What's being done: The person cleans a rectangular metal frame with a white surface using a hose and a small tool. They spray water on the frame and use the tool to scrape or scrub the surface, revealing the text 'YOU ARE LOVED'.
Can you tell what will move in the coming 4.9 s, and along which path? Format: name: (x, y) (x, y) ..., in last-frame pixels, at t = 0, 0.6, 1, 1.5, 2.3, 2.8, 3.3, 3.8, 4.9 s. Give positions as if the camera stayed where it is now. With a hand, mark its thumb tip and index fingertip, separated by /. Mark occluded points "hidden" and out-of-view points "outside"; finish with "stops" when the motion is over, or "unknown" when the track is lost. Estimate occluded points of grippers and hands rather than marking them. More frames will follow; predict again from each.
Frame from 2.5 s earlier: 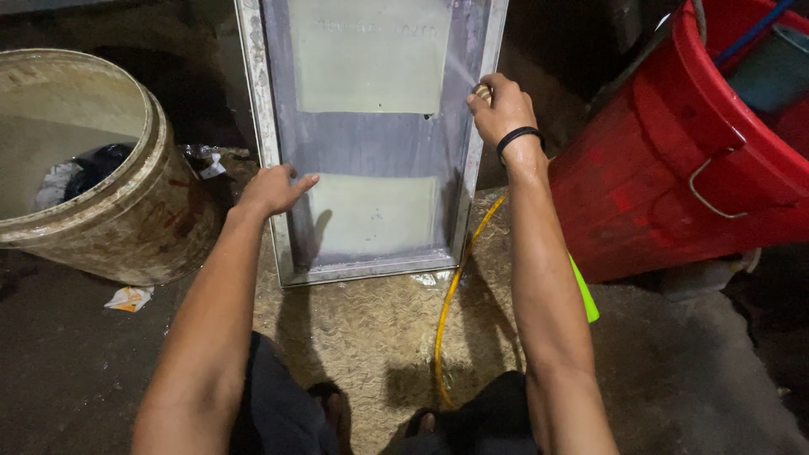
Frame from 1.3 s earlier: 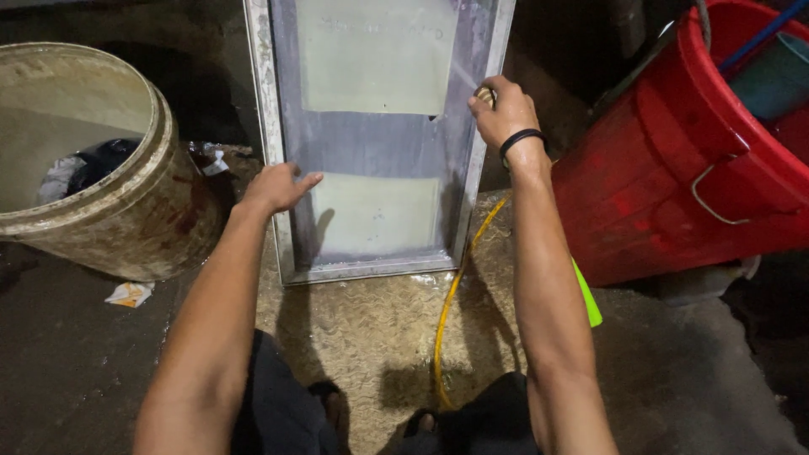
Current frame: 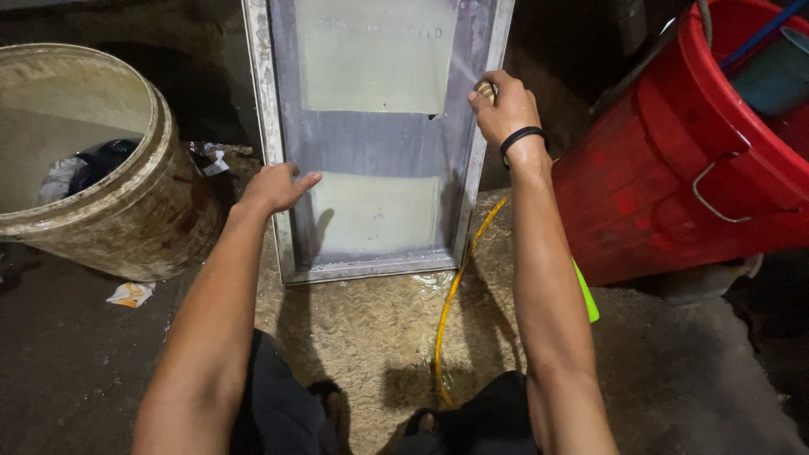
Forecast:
right hand: (474, 94)/(479, 83) (472, 98)/(478, 87) (472, 97)/(476, 89) (469, 97)/(475, 86) (467, 99)/(473, 87) (467, 99)/(472, 90) (464, 101)/(470, 88) (462, 96)/(468, 84) (458, 102)/(464, 87)

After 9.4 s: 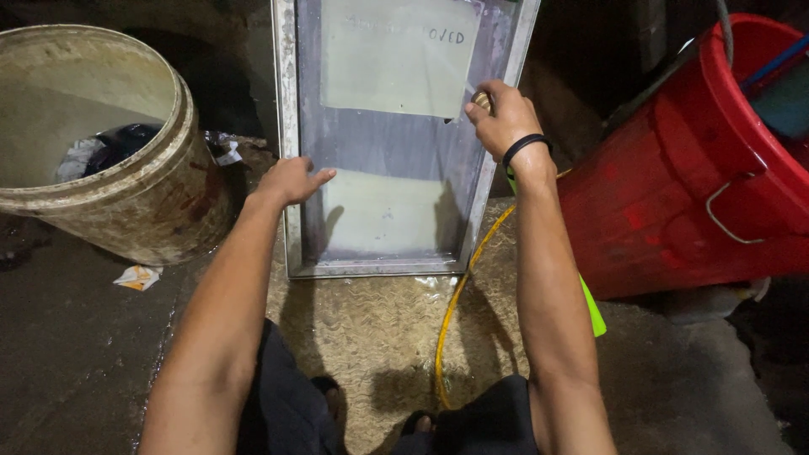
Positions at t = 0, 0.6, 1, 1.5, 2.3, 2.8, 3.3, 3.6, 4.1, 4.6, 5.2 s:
brass spray nozzle with green handle and yellow hose: (482, 101) (482, 102) (482, 101) (484, 99) (484, 99) (484, 99) (485, 98) (485, 98) (486, 101) (484, 100) (456, 84)
left hand: (334, 170)/(308, 168) (334, 170)/(309, 171) (334, 170)/(308, 169) (334, 170)/(309, 168) (335, 169)/(308, 170) (335, 168)/(308, 168) (335, 169)/(308, 169) (335, 169)/(309, 173) (334, 169)/(308, 168) (334, 167)/(313, 169) (424, 190)/(409, 194)
right hand: (469, 106)/(474, 94) (468, 107)/(474, 93) (469, 106)/(474, 93) (470, 104)/(475, 92) (470, 104)/(475, 93) (471, 105)/(477, 91) (471, 104)/(477, 92) (471, 103)/(478, 90) (472, 107)/(479, 92) (468, 105)/(477, 90) (447, 83)/(455, 78)

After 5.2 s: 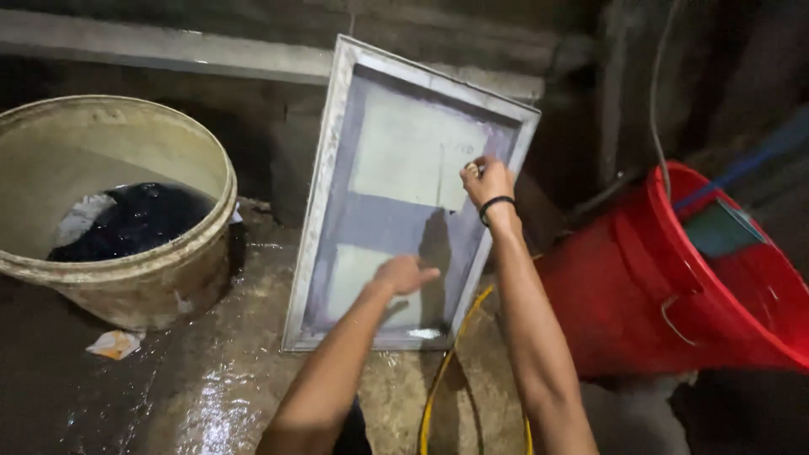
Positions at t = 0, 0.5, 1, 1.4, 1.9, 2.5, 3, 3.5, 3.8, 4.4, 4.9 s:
brass spray nozzle with green handle and yellow hose: (473, 171) (465, 154) (471, 150) (470, 148) (472, 147) (472, 151) (473, 154) (464, 150) stops
left hand: (438, 270)/(420, 269) (403, 259)/(388, 249) (401, 255)/(386, 245) (397, 256)/(382, 246) (397, 255)/(380, 251) (398, 256)/(382, 247) (395, 255)/(378, 245) stops
right hand: (464, 170)/(471, 164) (458, 151)/(461, 143) (461, 149)/(470, 140) (460, 149)/(468, 139) (466, 147)/(470, 137) (465, 150)/(469, 141) (461, 156)/(469, 145) (454, 153)/(461, 142) stops

